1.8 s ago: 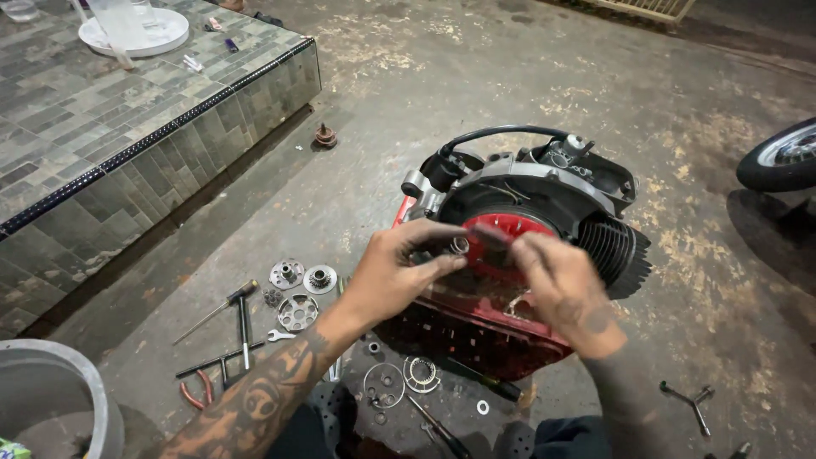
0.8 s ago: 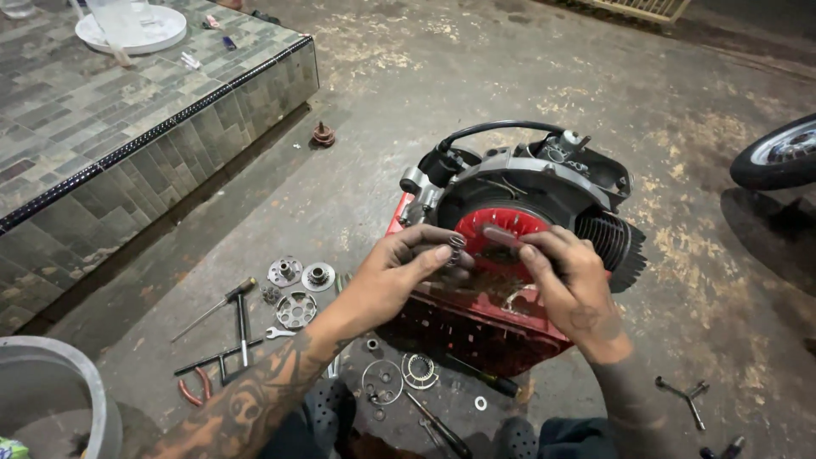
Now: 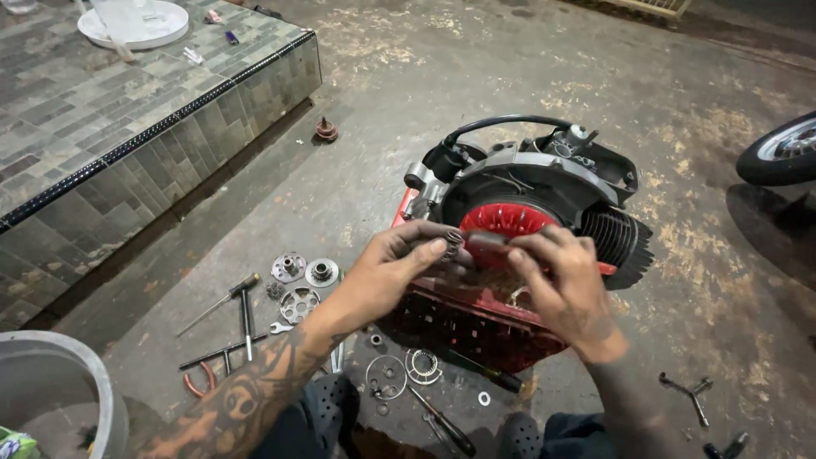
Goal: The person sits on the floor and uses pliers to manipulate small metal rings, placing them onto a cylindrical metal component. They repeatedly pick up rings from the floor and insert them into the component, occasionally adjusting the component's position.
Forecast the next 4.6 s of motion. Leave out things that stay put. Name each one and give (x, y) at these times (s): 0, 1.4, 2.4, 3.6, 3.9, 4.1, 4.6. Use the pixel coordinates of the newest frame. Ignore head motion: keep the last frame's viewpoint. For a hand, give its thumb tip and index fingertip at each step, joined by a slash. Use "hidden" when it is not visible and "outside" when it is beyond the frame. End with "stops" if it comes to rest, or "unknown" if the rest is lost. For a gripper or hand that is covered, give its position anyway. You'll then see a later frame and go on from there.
small metal coil spring: (453, 244) (451, 248) (448, 248) (449, 245) (452, 247) (451, 250) (458, 262)
left hand: (440, 245)/(457, 233) (439, 254)/(446, 234) (432, 245)/(451, 235) (438, 250)/(444, 237) (439, 253)/(449, 239) (441, 261)/(447, 239) (446, 270)/(454, 248)
right hand: (513, 259)/(504, 252) (510, 262)/(501, 253) (510, 258)/(500, 250) (507, 258)/(499, 247) (510, 256)/(502, 247) (510, 258)/(493, 254) (508, 256)/(488, 267)

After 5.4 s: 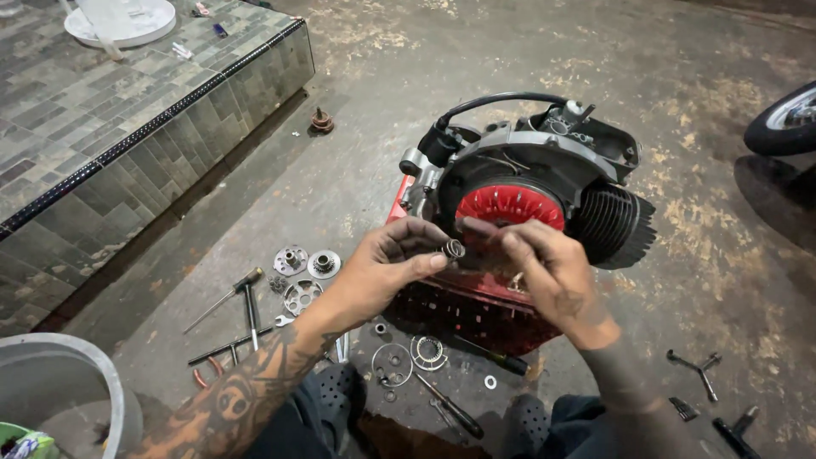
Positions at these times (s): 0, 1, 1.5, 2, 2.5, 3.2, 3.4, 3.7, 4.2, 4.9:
small metal coil spring: (453, 250) (444, 254) (448, 251) (450, 250) (446, 250) (430, 242) (431, 242) (433, 241) (441, 252) (431, 251)
red-handled cleaning brush: (498, 235) (491, 249) (497, 251) (515, 235) (500, 240) (482, 257) (484, 261) (504, 260) stops
left hand: (439, 262)/(439, 237) (430, 247)/(443, 238) (439, 264)/(440, 237) (436, 259)/(441, 237) (437, 264)/(441, 238) (440, 263)/(431, 237) (439, 258)/(433, 238) (436, 255)/(432, 236) (439, 266)/(437, 237) (430, 262)/(430, 235)
right hand: (502, 243)/(485, 245) (502, 248)/(485, 258) (507, 249)/(489, 249) (522, 244)/(503, 245) (509, 250)/(494, 246) (490, 265)/(478, 263) (494, 265)/(482, 277) (512, 261)/(501, 286) (512, 257)/(501, 257) (508, 255)/(496, 254)

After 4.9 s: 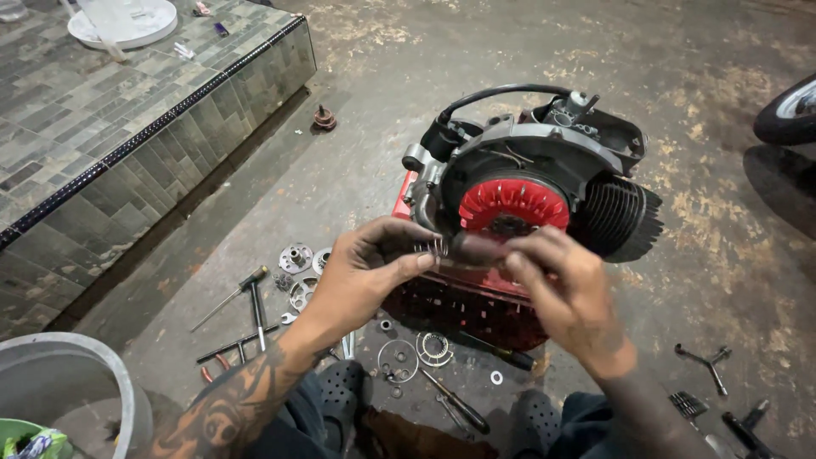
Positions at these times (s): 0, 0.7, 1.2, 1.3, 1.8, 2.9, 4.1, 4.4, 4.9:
red-handled cleaning brush: (502, 252) (488, 272) (483, 279) (479, 275) (480, 276) (494, 262) (483, 271) (480, 263) (483, 270)
left hand: (429, 260)/(428, 232) (429, 275)/(436, 252) (426, 262)/(435, 255) (421, 250)/(431, 262) (427, 261)/(431, 260) (423, 258)/(422, 235) (427, 270)/(433, 245) (426, 264)/(439, 235) (438, 280)/(440, 219)
right hand: (508, 252)/(496, 251) (501, 278)/(502, 264) (492, 287)/(494, 275) (488, 285)/(489, 269) (492, 285)/(488, 270) (500, 269)/(496, 264) (493, 278)/(490, 269) (486, 269)/(483, 260) (487, 273)/(484, 264)

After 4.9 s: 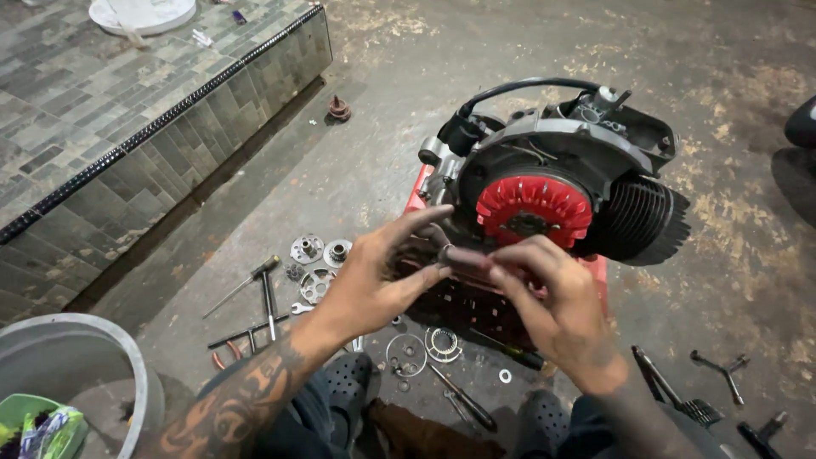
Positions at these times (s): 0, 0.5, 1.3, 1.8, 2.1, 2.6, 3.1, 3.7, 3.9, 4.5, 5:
small metal coil spring: (440, 255) (431, 242) (292, 260) (290, 267) (301, 259) hidden hidden hidden hidden hidden hidden
red-handled cleaning brush: (490, 264) (525, 252) (524, 376) (366, 298) (370, 307) (370, 314) (370, 321) stops
left hand: (444, 272)/(447, 210) (427, 257)/(435, 216) (303, 265)/(298, 256) (294, 270)/(293, 259) (305, 265)/(305, 252) (312, 262)/(317, 251) stops
right hand: (494, 266)/(491, 257) (530, 264)/(530, 253) (511, 375)/(511, 363) (367, 299)/(367, 300) (372, 308)/(371, 310) (371, 316)/(370, 318) (372, 323)/(373, 323) stops

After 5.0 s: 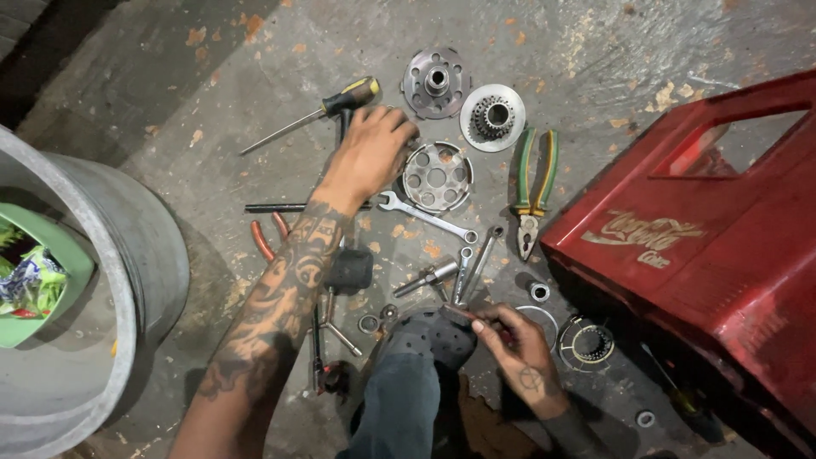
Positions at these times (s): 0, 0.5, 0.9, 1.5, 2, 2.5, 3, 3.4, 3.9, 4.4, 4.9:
left hand: (404, 148)/(412, 129) (402, 146)/(414, 131) (415, 153)/(424, 133) (415, 197)/(421, 165) (406, 151)/(417, 138) (405, 149)/(415, 136) (408, 155)/(388, 85) (424, 150)/(391, 86) (419, 146)/(392, 92) stops

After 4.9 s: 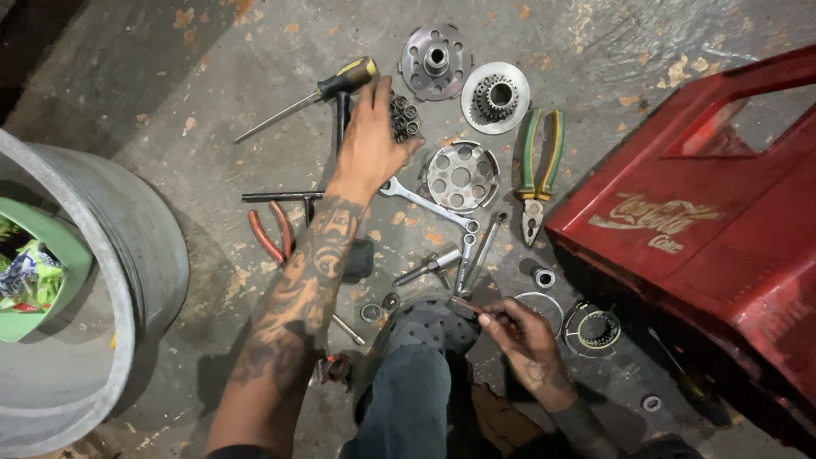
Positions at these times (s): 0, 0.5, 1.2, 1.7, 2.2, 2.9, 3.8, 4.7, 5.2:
red-handled cleaning brush: (481, 311) (477, 311) (478, 310) (478, 310) (479, 310) (477, 312) (477, 312) (506, 308) (633, 380)
left hand: (415, 140)/(386, 78) (404, 141)/(378, 79) (403, 139)/(374, 79) (410, 139)/(371, 75) (392, 139)/(371, 74) (390, 136)/(373, 74) (406, 139)/(375, 74) (397, 211)/(402, 192) (556, 317)/(574, 287)
right hand: (484, 325)/(479, 319) (481, 326)/(477, 319) (483, 325)/(480, 320) (482, 324)/(478, 319) (483, 325)/(480, 319) (482, 325)/(479, 319) (482, 327)/(478, 319) (511, 319)/(509, 315) (634, 387)/(629, 378)

